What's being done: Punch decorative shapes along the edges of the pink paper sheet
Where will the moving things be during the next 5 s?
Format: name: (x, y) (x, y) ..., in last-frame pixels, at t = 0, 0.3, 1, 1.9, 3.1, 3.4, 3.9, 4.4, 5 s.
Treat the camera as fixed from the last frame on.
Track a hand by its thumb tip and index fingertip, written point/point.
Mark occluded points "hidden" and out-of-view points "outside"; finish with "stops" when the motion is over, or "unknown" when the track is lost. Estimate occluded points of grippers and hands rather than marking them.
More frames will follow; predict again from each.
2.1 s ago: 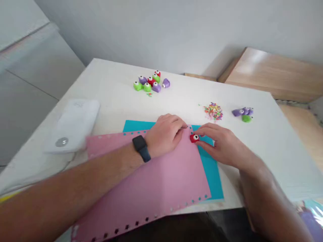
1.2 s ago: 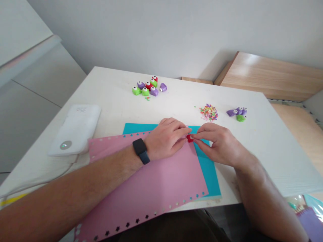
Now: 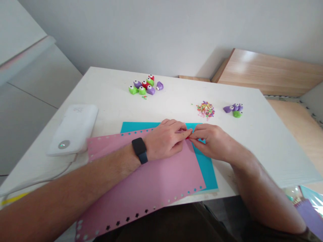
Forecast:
left hand: (183, 141)/(192, 134) (182, 142)/(191, 135) (180, 141)/(190, 131) (180, 138)/(188, 125) (182, 140)/(190, 133) (183, 141)/(190, 134) (184, 142)/(191, 136) (188, 148)/(193, 142) (188, 147)/(193, 142)
right hand: (193, 139)/(189, 144) (192, 139)/(188, 143) (194, 137)/(190, 140) (196, 140)/(192, 137) (195, 142)/(193, 137) (197, 141)/(192, 143) (196, 143)/(193, 147) (195, 143)/(195, 149) (194, 143)/(194, 150)

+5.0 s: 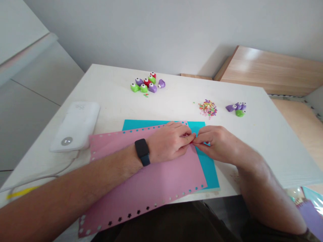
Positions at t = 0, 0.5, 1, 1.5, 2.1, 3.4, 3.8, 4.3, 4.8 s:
red craft paper punch: (192, 142) (192, 142) (192, 142) (192, 143) (191, 143) (196, 135) (198, 132) stops
left hand: (190, 145)/(195, 140) (188, 145)/(194, 140) (188, 145)/(194, 140) (187, 145)/(194, 140) (187, 145)/(193, 140) (179, 134)/(189, 119) (178, 134)/(188, 118) (179, 132)/(187, 124) (174, 133)/(183, 131)
right hand: (196, 142)/(196, 148) (196, 142)/(195, 149) (196, 142)/(197, 149) (196, 142)/(196, 149) (196, 142)/(195, 149) (198, 137)/(195, 135) (200, 135)/(197, 133) (201, 134)/(197, 128) (193, 139)/(190, 135)

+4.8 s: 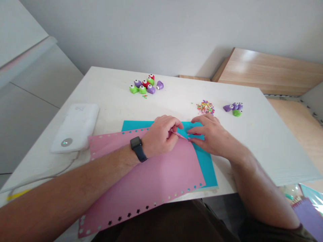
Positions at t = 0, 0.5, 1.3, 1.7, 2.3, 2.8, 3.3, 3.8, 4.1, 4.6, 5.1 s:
left hand: (172, 133)/(181, 131) (173, 134)/(181, 131) (173, 134)/(182, 132) (174, 134)/(182, 132) (174, 134)/(182, 132) (172, 134)/(181, 132) (172, 134)/(181, 132) (174, 130)/(181, 126) (177, 129)/(181, 124) (174, 128)/(180, 128) (174, 127)/(181, 124)
right hand: (191, 139)/(189, 135) (191, 134)/(189, 136) (193, 134)/(190, 134) (191, 133)/(190, 135) (191, 131)/(191, 133) (209, 111)/(208, 112) (210, 111)/(208, 111) (198, 134)/(195, 130) (199, 132)/(196, 130) (198, 137)/(193, 134) (197, 139)/(192, 135)

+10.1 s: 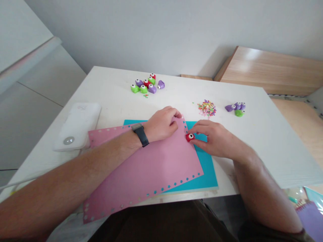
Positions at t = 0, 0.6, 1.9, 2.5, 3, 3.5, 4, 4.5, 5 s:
left hand: (174, 123)/(181, 118) (178, 124)/(183, 120) (188, 151)/(183, 130) (186, 148)/(183, 130) (185, 147)/(183, 129) (185, 146)/(185, 129) (185, 147)/(189, 130) (188, 147)/(194, 133) (187, 146)/(195, 135)
right hand: (192, 140)/(188, 137) (193, 140)/(188, 137) (192, 140)/(188, 137) (192, 139)/(189, 137) (192, 138)/(188, 136) (195, 138)/(189, 135) (194, 141)/(192, 145) (193, 141)/(195, 148) (194, 143)/(195, 148)

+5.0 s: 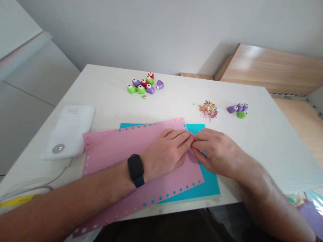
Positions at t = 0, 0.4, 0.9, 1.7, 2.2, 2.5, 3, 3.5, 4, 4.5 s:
red craft paper punch: (192, 143) (191, 144) (190, 141) (193, 147) (193, 147) (193, 147) (191, 148) (193, 150) stops
left hand: (188, 152)/(197, 141) (187, 153)/(196, 141) (184, 153)/(191, 132) (185, 152)/(188, 131) (185, 152)/(189, 133) (186, 153)/(190, 134) (185, 153)/(193, 139) (188, 156)/(195, 146) (189, 158)/(196, 147) (190, 158)/(197, 148)
right hand: (196, 149)/(197, 155) (195, 148)/(198, 155) (196, 145)/(193, 146) (197, 150)/(193, 147) (195, 150)/(193, 149) (195, 150)/(193, 149) (201, 151)/(194, 153) (200, 153)/(201, 161) (199, 153)/(203, 162) (199, 153)/(205, 163)

